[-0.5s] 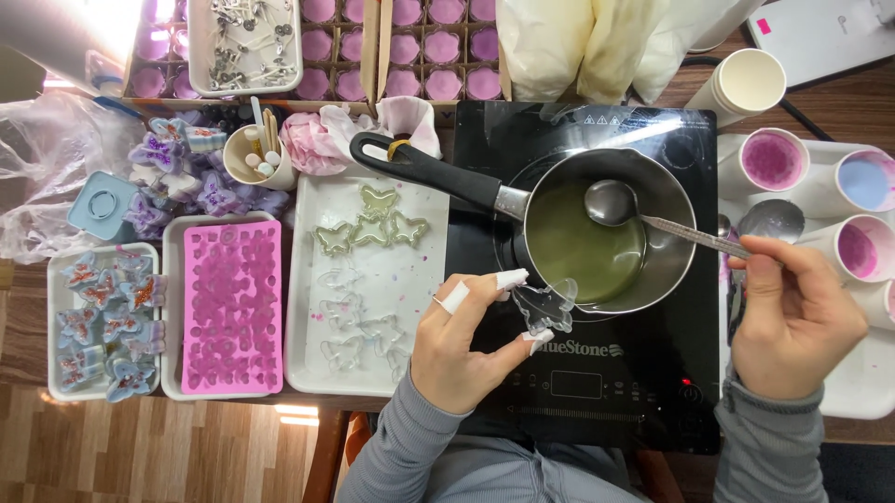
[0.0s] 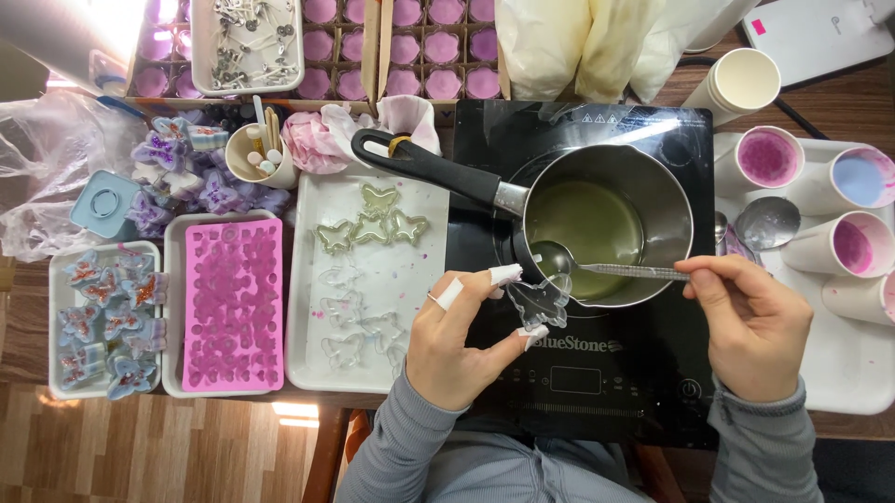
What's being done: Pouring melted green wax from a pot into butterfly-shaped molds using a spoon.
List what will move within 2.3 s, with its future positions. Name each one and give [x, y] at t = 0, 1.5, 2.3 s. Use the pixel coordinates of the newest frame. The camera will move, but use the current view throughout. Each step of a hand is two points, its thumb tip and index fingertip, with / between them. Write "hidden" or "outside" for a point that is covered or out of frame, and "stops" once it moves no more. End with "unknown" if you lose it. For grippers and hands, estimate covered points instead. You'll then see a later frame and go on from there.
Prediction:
metal ladle spoon: [604, 268] [675, 252] [682, 264]
clear butterfly mold: [541, 303] [586, 269] [583, 272]
left hand: [531, 332]/[507, 271] [582, 294]/[546, 199] [579, 297]/[541, 204]
right hand: [696, 270]/[685, 268] [855, 279]/[835, 283] [885, 326]/[852, 326]

